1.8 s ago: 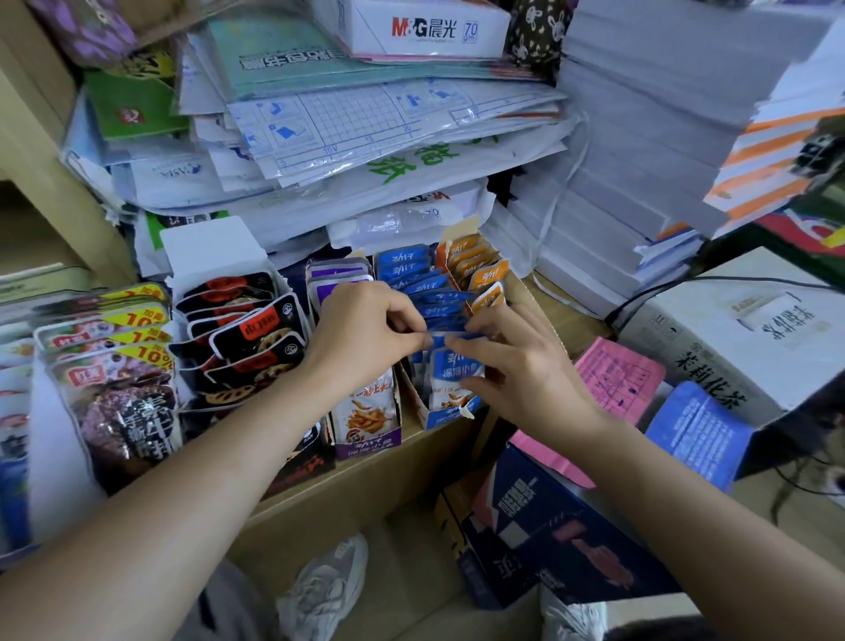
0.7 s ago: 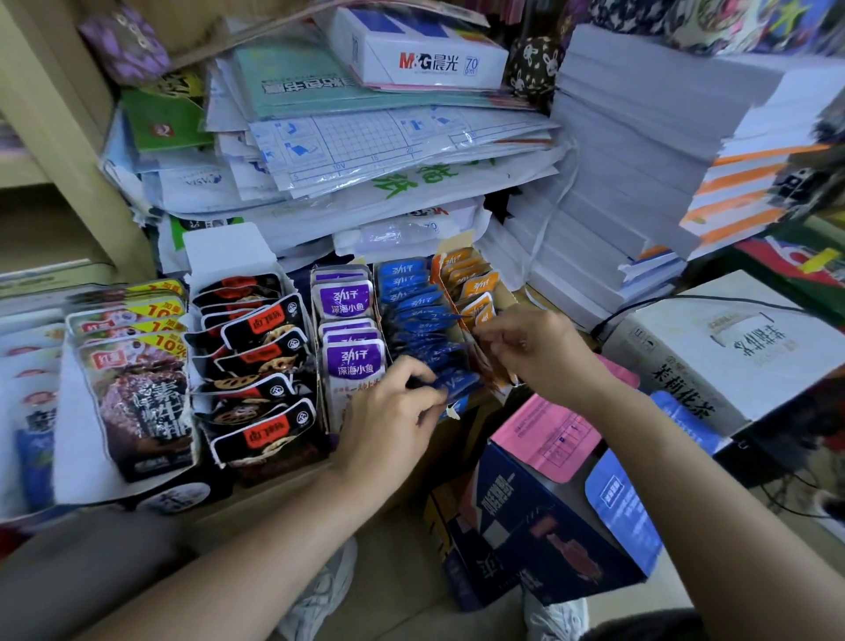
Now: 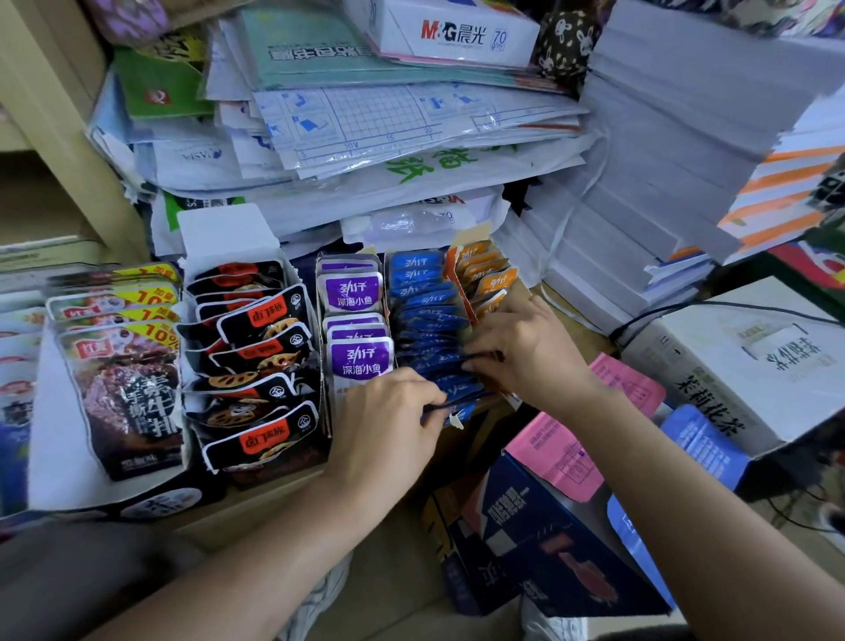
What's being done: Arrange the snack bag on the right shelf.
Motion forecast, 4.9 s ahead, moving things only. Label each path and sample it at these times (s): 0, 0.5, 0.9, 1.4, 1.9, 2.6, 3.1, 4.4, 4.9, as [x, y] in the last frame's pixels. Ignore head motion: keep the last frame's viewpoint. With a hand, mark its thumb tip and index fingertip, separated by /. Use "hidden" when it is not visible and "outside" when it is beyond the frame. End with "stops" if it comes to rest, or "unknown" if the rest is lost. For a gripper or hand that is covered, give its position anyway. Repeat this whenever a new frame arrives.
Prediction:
left hand: [446, 412]/[445, 400] [444, 404]/[438, 388] [444, 406]/[410, 333] [443, 412]/[421, 348] [418, 362]/[425, 346] [429, 380]/[431, 368] [427, 348]/[429, 354] [422, 332]/[423, 336] [426, 330]/[430, 330]
right hand: [463, 365]/[461, 352] [466, 330]/[465, 334] [467, 361]/[462, 326] [463, 381]/[450, 341] [468, 385]/[453, 371] [463, 372]/[457, 364] [477, 348]/[477, 343] [449, 391]/[448, 370] [448, 388]/[450, 364]

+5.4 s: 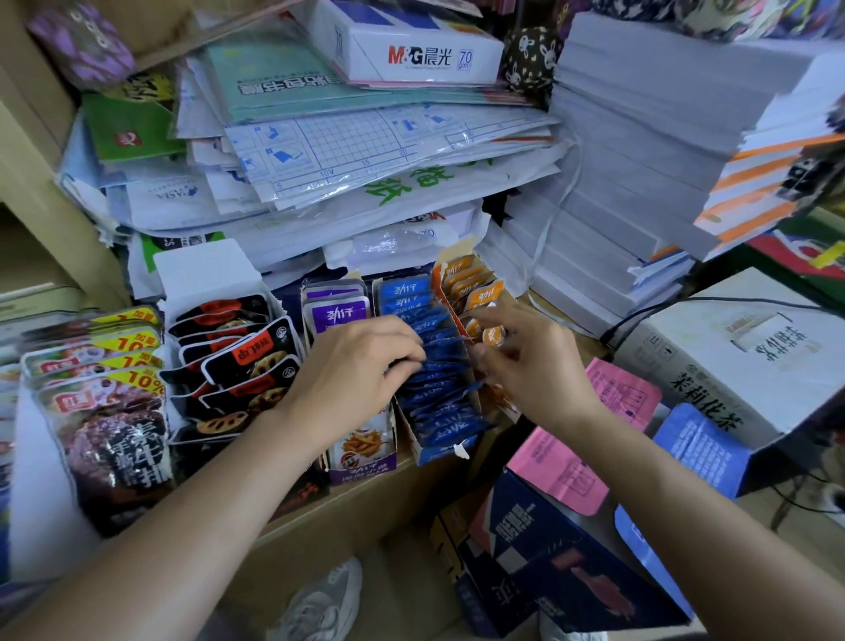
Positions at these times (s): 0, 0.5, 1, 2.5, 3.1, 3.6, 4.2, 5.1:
bunch of blue snack packets: [437, 377] [434, 371] [434, 376] [424, 345] [419, 354] [423, 357] [424, 363] [430, 364]
left hand: [417, 364]/[422, 359] [413, 382]/[416, 372] [408, 377]/[416, 368] [402, 321]/[405, 320] [392, 309]/[398, 309] [421, 364]/[422, 332] [406, 341]/[414, 322] [418, 354]/[416, 330]
right hand: [479, 343]/[470, 314] [460, 333]/[451, 322] [453, 347]/[443, 336] [439, 293]/[434, 284] [448, 373]/[436, 345] [441, 370]/[447, 354] [451, 357]/[450, 357] [463, 365]/[462, 362]

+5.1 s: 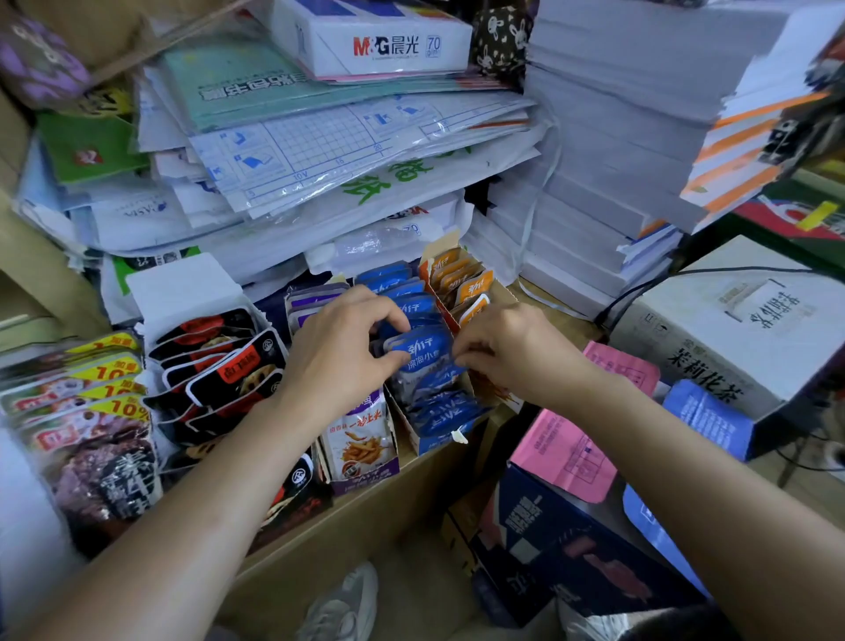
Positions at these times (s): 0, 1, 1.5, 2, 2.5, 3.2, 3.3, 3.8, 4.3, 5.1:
bunch of blue snack packets: [424, 363] [437, 387] [443, 387] [436, 390] [440, 384] [434, 391] [437, 393] [439, 393] [439, 394] [422, 366]
left hand: [411, 354]/[407, 330] [418, 357]/[414, 353] [420, 355]/[411, 347] [418, 343]/[414, 343] [435, 377]/[419, 350] [428, 377]/[426, 343] [432, 374]/[426, 350] [440, 376]/[416, 353] [401, 372]/[414, 355] [404, 312]/[413, 294]
right hand: [458, 361]/[457, 358] [465, 400]/[449, 380] [457, 362]/[447, 348] [450, 359]/[443, 356] [460, 371]/[463, 332] [433, 418]/[458, 357] [434, 416]/[476, 345] [436, 402]/[462, 326] [458, 407]/[453, 339] [462, 408]/[433, 348]

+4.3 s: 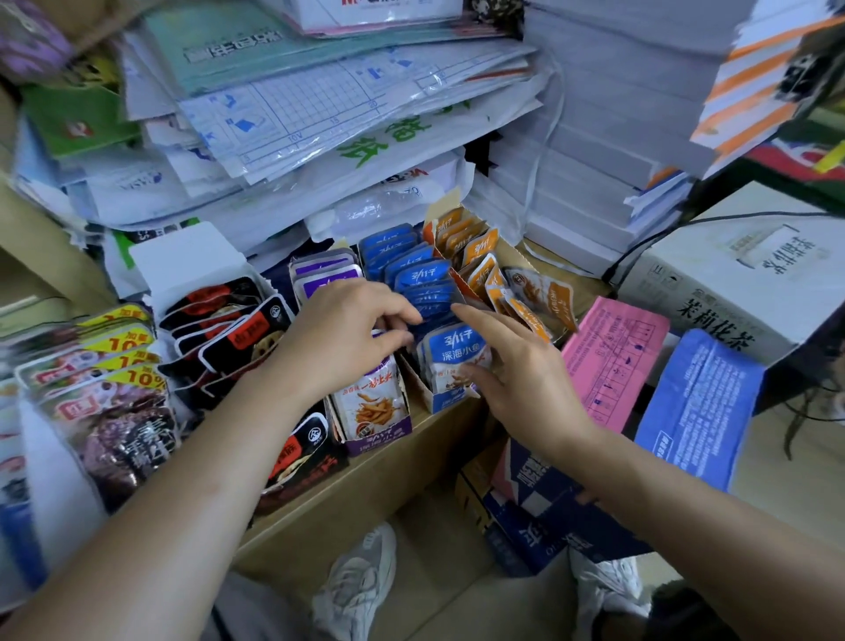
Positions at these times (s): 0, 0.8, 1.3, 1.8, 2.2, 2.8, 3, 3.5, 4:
bunch of blue snack packets: [448, 353] [429, 327] [436, 328] [436, 332] [438, 332] [427, 326] [425, 330] [447, 336] [469, 349]
orange snack packet: [543, 295] [543, 295] [543, 295] [543, 295] [543, 295] [543, 295] [543, 295] [543, 295] [564, 305]
left hand: [409, 333]/[421, 316] [409, 273]/[417, 255] [418, 303]/[417, 262] [418, 342]/[403, 321] [420, 322]/[420, 322] [402, 279]/[394, 246] [394, 268]/[401, 251] [458, 291]/[458, 275] [471, 365]/[465, 364]
right hand: [467, 365]/[460, 298] [471, 366]/[439, 307] [462, 382]/[451, 284] [459, 378]/[453, 296] [457, 379]/[460, 288] [451, 391]/[430, 298] [443, 386]/[423, 300] [560, 290]/[541, 243] [539, 330]/[526, 285]

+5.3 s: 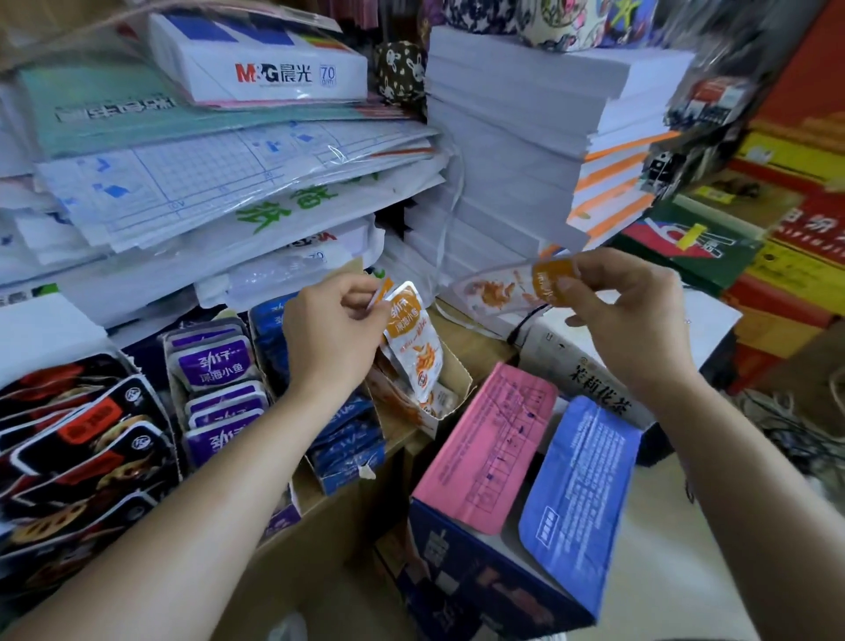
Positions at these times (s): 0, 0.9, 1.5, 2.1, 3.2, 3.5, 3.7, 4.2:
orange snack packet: [515, 288] [455, 382] hidden hidden hidden hidden hidden hidden
bunch of orange snack packets: [409, 337] [427, 365] [414, 366] [427, 371] [436, 367] [418, 350] [412, 348] [388, 342]
left hand: [385, 300]/[383, 280] [414, 329]/[423, 321] [397, 338]/[392, 319] [391, 370]/[434, 354] [420, 353]/[409, 343] [380, 328]/[377, 322] [379, 322]/[371, 312] [356, 299]/[358, 294]
right hand: [565, 283]/[554, 267] [456, 379]/[432, 312] [463, 389]/[457, 359] [464, 400]/[429, 345] [471, 408]/[445, 350] [463, 390]/[446, 350] [440, 381]/[424, 334] [407, 360]/[391, 296]

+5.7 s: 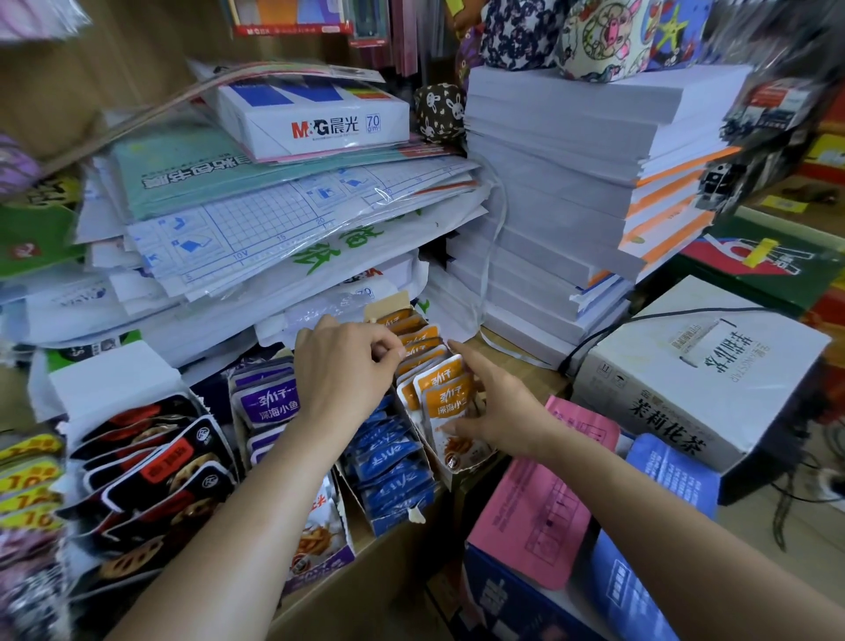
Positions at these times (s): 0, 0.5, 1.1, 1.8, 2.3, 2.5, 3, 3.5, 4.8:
bunch of orange snack packets: [440, 387] [442, 387] [442, 383] [432, 382] [438, 389] [441, 394] [442, 394] [437, 392] [401, 338]
left hand: [407, 340]/[401, 344] [415, 353]/[409, 349] [416, 344]/[411, 343] [384, 336]/[397, 329] [402, 365]/[409, 347] [417, 377]/[423, 350] [424, 373]/[411, 377] [394, 360]/[407, 344] [304, 424]/[303, 380]
right hand: [448, 425]/[449, 340] [450, 425]/[445, 351] [450, 423]/[457, 332] [427, 428]/[434, 312] [453, 406]/[447, 333] [465, 414]/[445, 366] [471, 407]/[460, 377] [447, 431]/[428, 350] [375, 422]/[367, 353]

